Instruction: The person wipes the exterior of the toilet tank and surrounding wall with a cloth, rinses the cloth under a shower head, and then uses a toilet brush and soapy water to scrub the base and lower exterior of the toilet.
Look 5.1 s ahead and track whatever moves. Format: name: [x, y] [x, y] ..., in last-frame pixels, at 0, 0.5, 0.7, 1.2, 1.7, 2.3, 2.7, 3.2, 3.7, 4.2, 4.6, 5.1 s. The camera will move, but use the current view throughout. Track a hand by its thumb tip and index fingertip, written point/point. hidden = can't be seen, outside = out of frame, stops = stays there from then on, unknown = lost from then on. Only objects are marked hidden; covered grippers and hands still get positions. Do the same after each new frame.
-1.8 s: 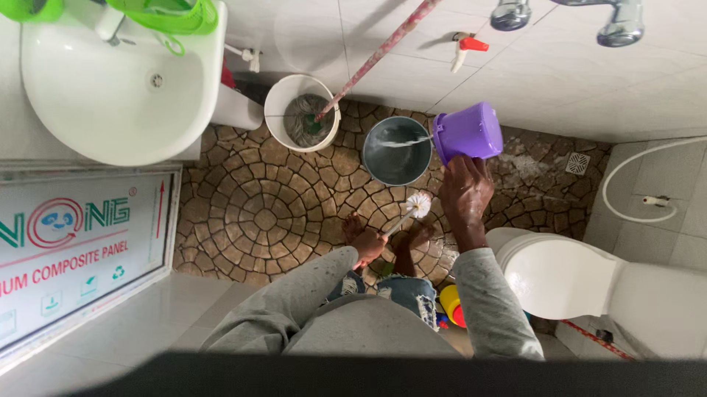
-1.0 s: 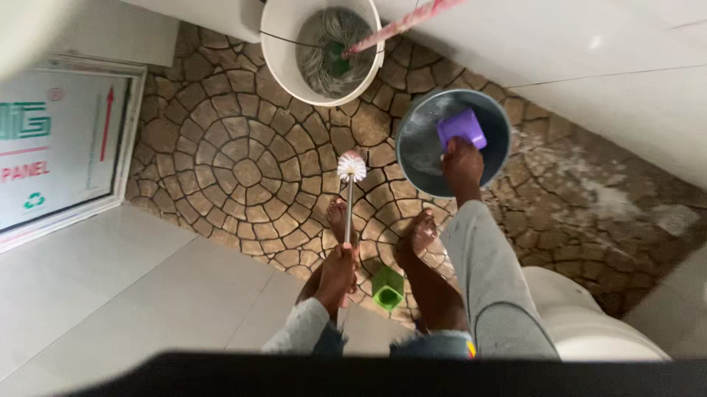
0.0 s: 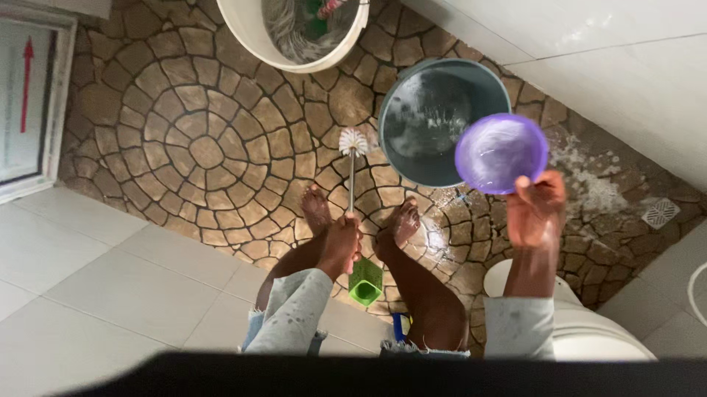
purple plastic water dipper: [502, 153] [624, 167] [542, 139] [447, 127] [453, 180] outside outside outside outside outside outside outside
pink and white toilet brush with metal handle: [352, 190] [346, 187] [346, 192] [361, 184] [344, 213] outside outside outside outside outside outside outside
left hand: [353, 217]/[356, 227] [350, 214]/[355, 220] [349, 215]/[356, 225] [361, 213]/[368, 225] [340, 246]/[348, 258] outside outside outside outside outside outside outside
right hand: [519, 182]/[531, 179] [558, 212]/[567, 224] [495, 178]/[500, 182] [437, 143]/[437, 136] [477, 197]/[484, 180] outside outside outside outside outside outside outside

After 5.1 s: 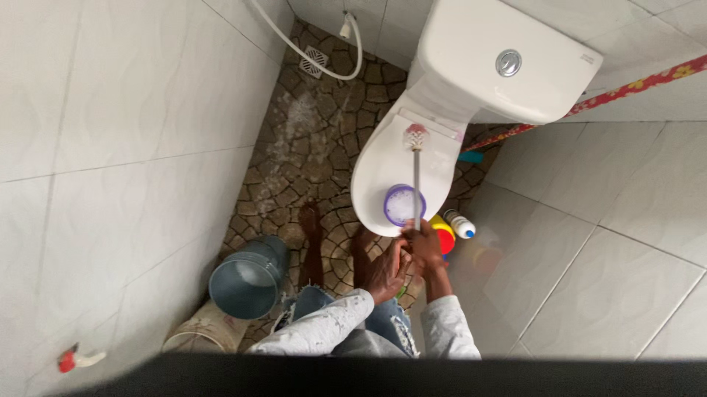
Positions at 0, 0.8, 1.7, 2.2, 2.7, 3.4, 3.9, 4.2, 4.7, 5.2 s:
purple plastic water dipper: [404, 205] [393, 210] [495, 138] [527, 121] [449, 138] [402, 108] [315, 63] [296, 64] [283, 74] [298, 95]
pink and white toilet brush with metal handle: [416, 193] [472, 262] [531, 200] [596, 206] [567, 178] [531, 173] [483, 124] [459, 108] [491, 128] [518, 170]
left hand: [408, 255]/[404, 242] [382, 214]/[384, 207] [484, 155]/[479, 151] [518, 130]/[509, 126] [431, 165]/[423, 151] [362, 117]/[356, 103] [259, 71]/[253, 54] [238, 65]/[239, 52] [226, 77]/[224, 64] [240, 98]/[242, 81]
right hand: [410, 228]/[406, 222] [461, 299]/[458, 309] [525, 272]/[501, 259] [565, 274]/[583, 239] [561, 247]/[531, 232] [478, 232]/[505, 200] [443, 202]/[470, 164] [442, 200]/[464, 165] [457, 210]/[480, 180] [467, 228]/[500, 203]

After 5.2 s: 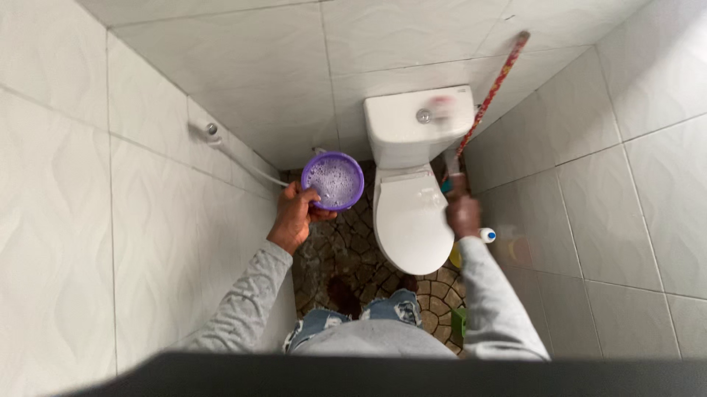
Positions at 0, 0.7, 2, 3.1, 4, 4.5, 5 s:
purple plastic water dipper: [333, 182] [353, 196] [337, 214] [322, 220] [382, 271] [389, 303] [400, 324]
pink and white toilet brush with metal handle: [451, 156] [406, 159] [396, 138] [455, 144] [442, 139] [449, 145] [454, 159]
left hand: [317, 193]/[312, 189] [337, 206]/[336, 200] [322, 228]/[321, 219] [309, 234]/[305, 228] [377, 293]/[372, 281] [380, 326]/[374, 321] [394, 344]/[387, 338]
right hand: [453, 200]/[457, 176] [428, 203]/[425, 186] [389, 173]/[392, 169] [453, 191]/[460, 168] [462, 185]/[460, 158] [471, 191]/[467, 166] [479, 193]/[471, 174]

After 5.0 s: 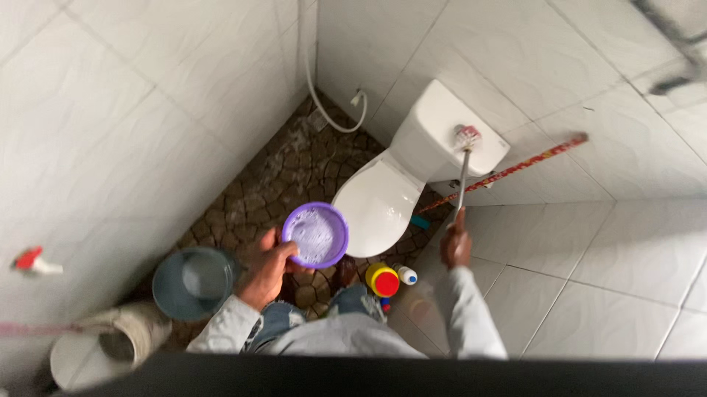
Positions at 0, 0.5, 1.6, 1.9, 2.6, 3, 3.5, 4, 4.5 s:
purple plastic water dipper: [315, 235] [336, 234] [409, 201] [362, 224] [332, 232] [336, 222] [314, 194] [269, 194] [263, 192]
pink and white toilet brush with metal handle: [463, 181] [429, 171] [449, 187] [441, 189] [419, 173] [410, 157] [408, 129] [390, 129] [389, 137]
left hand: [297, 243]/[295, 236] [321, 248]/[317, 245] [401, 206]/[393, 206] [351, 231]/[345, 230] [320, 242]/[314, 242] [324, 233]/[319, 231] [298, 202]/[296, 198] [253, 201]/[255, 196] [247, 201]/[246, 197]
right hand: [454, 222]/[461, 204] [453, 205]/[449, 191] [477, 223]/[472, 207] [467, 223]/[465, 210] [430, 211]/[431, 207] [413, 188]/[412, 188] [395, 162]/[390, 165] [380, 148]/[372, 150] [383, 150]/[379, 149]

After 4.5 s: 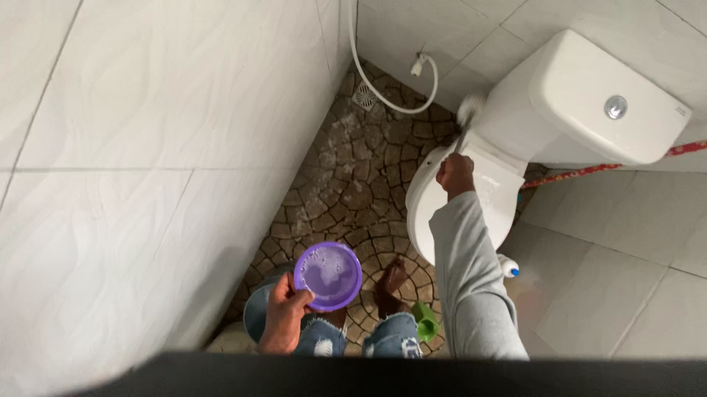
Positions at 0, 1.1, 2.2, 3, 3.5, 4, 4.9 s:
purple plastic water dipper: [328, 276] [349, 277] [462, 340] [465, 356] [457, 366] [458, 369] [475, 372]
pink and white toilet brush with metal handle: [461, 140] [504, 205] [559, 183] [574, 210] [598, 216] [580, 201] [562, 226]
left hand: [312, 295]/[309, 287] [331, 291]/[328, 283] [453, 369]/[438, 339] [456, 387]/[443, 360] [447, 393]/[432, 363] outside/[436, 368] outside/[451, 367]
right hand: [455, 158]/[449, 157] [509, 237]/[507, 238] [608, 242]/[603, 213] [604, 228]/[603, 235] [642, 262]/[633, 240] [624, 246]/[622, 234] [583, 250]/[578, 248]

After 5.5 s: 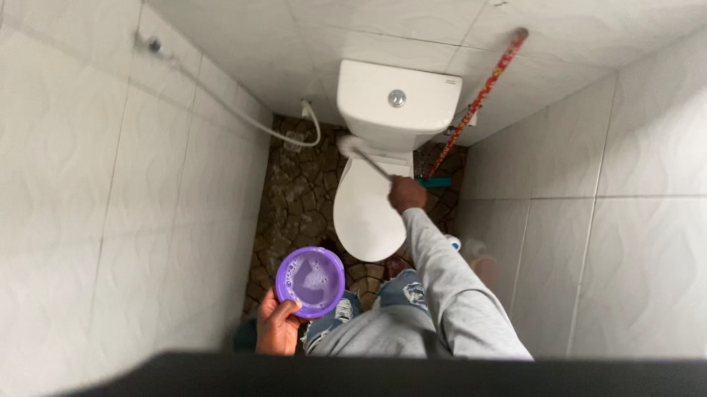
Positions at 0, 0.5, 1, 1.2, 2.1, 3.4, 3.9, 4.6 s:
purple plastic water dipper: [309, 282] [255, 261] [242, 255] [242, 255] [284, 247] [367, 222] [370, 237] [370, 237]
pink and white toilet brush with metal handle: [374, 165] [392, 192] [384, 177] [396, 176] [424, 183] [471, 253] [490, 258] [481, 311]
floor squeegee with red floral handle: [474, 107] [474, 107] [474, 107] [474, 107] [474, 107] [474, 107] [474, 107] [488, 151]
left hand: [295, 302]/[296, 279] [235, 275]/[242, 253] [217, 264]/[231, 237] [214, 265]/[230, 239] [259, 259]/[267, 235] [350, 231]/[350, 227] [443, 157]/[431, 150] [563, 120]/[543, 115]
right hand: [397, 184]/[399, 184] [373, 217]/[362, 219] [349, 194]/[365, 194] [369, 194]/[376, 191] [417, 205]/[412, 207] [471, 298]/[471, 287] [474, 310]/[480, 297] [456, 361]/[462, 346]

